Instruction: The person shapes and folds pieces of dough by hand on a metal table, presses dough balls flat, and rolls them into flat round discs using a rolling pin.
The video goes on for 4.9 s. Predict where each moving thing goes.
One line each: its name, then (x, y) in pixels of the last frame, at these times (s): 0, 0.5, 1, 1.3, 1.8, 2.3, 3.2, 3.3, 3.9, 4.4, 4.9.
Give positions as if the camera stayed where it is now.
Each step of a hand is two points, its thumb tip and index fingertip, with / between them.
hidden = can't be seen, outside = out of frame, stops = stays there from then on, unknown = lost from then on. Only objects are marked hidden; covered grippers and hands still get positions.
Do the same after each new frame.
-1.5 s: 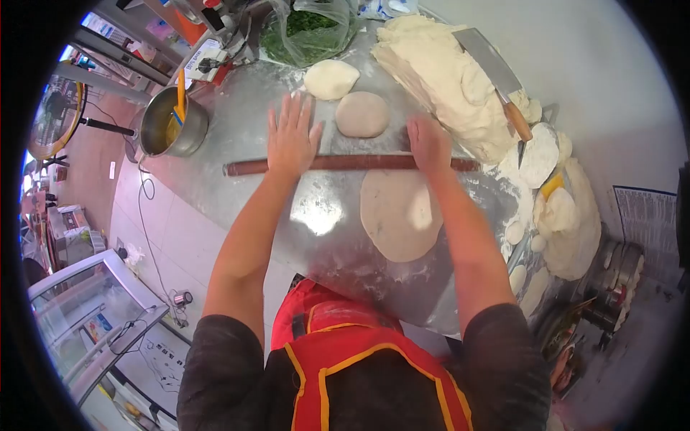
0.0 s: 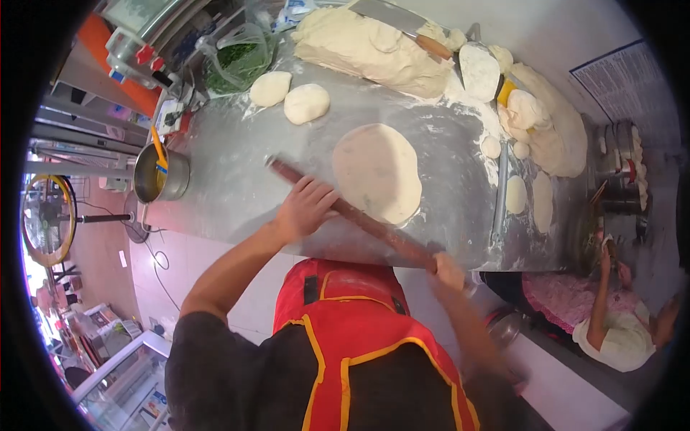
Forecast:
long wooden rolling pin: (351, 213) (427, 196) (436, 190) (390, 198) (344, 207) (441, 195) (234, 178) (231, 166) (240, 171) stops
flat dough disc with green flecks: (376, 173) (376, 173) (376, 173) (376, 173) (376, 173) (376, 173) (385, 170) (387, 170) (420, 140) (561, 136) (561, 126)
left hand: (333, 214)/(338, 192) (462, 181)/(463, 152) (476, 181)/(482, 152) (400, 186)/(408, 157) (336, 199)/(340, 168) (480, 189)/(488, 165) (251, 242)/(241, 246) (255, 231)/(237, 225) (498, 150)/(497, 145) (580, 155)/(583, 141) (378, 167)/(369, 149)
right hand: (429, 267)/(434, 257) (431, 289)/(439, 285) (438, 290)/(446, 285) (402, 297)/(412, 295) (372, 290)/(382, 287) (427, 286)/(435, 285) (421, 170)/(432, 167) (420, 165)/(428, 164) (458, 232)/(461, 220) (514, 238)/(516, 228) (471, 149)/(485, 130)

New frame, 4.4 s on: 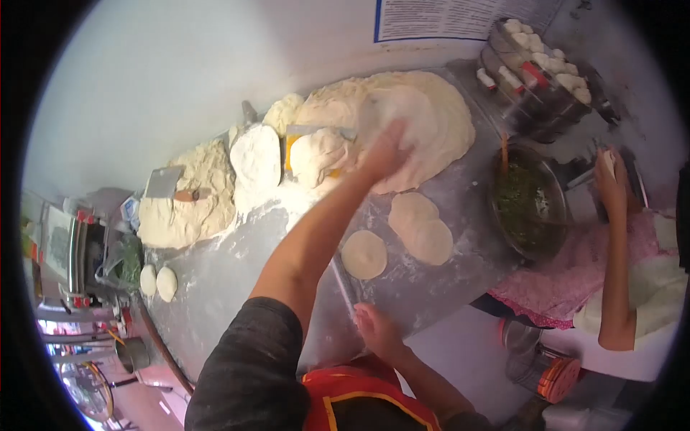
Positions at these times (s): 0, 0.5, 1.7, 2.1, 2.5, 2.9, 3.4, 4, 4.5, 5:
long wooden rolling pin: (156, 339) (156, 339) (156, 339) (156, 339) (156, 339) (167, 355) (217, 373) (192, 301) (207, 348) (211, 348)
flat dough disc with green flecks: (401, 129) (398, 115) (398, 115) (398, 115) (398, 115) (398, 115) hidden hidden hidden hidden
round piece of dough: (166, 283) (166, 283) (179, 289) (230, 299) (228, 294) (250, 322) (241, 309) stops
left hand: (413, 144)/(407, 120) (212, 316)/(201, 305) (173, 290)/(164, 289) (218, 305)/(204, 290) (222, 305)/(207, 287) (194, 384)/(184, 381) (218, 393)/(209, 383) (173, 285)/(160, 275) (214, 361)/(194, 348) (207, 359)/(199, 349)
right hand: (360, 319)/(359, 306) (266, 257)/(264, 232) (219, 308)/(215, 288) (217, 301)/(215, 283) (210, 301)/(205, 282) (239, 340)/(224, 325) (253, 326)/(228, 317) (219, 240)/(214, 220) (263, 328)/(254, 307) (234, 310)/(229, 287)

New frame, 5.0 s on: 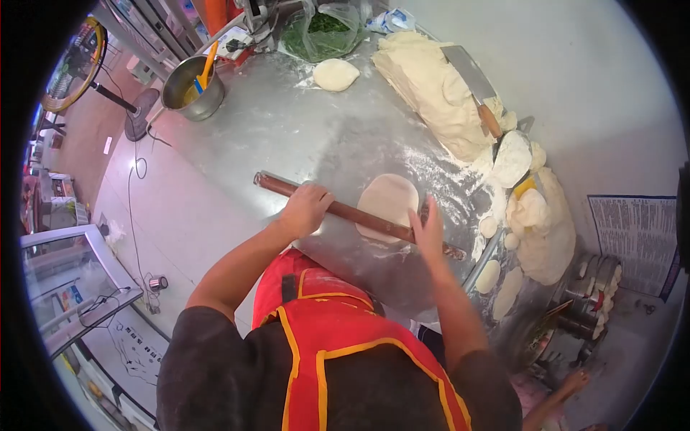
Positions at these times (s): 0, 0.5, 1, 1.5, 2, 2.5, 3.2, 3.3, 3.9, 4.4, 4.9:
long wooden rolling pin: (358, 217) (336, 235) (366, 186) (363, 211) (361, 232) (349, 248) (381, 186) (386, 170) (372, 220) (366, 228) (299, 164)
round piece of dough: (387, 208) (368, 209) (386, 210) (386, 210) (386, 210) (351, 181) (383, 209) stops
left hand: (321, 212)/(329, 197) (311, 237)/(316, 227) (360, 157)/(359, 128) (338, 189)/(334, 162) (318, 233)/(322, 211) (316, 255)/(317, 240) (376, 154)/(374, 126) (387, 136)/(387, 110) (344, 192)/(341, 161) (297, 232)/(295, 218) (264, 215)/(257, 201)
right hand: (411, 215)/(428, 197) (379, 194)/(386, 191) (442, 195)/(459, 181) (427, 237)/(439, 222) (416, 219)/(433, 202) (349, 157)/(354, 145) (452, 207)/(467, 195) (463, 188)/(479, 176) (429, 243)/(447, 228) (445, 242)/(460, 228) (408, 207)/(417, 197)

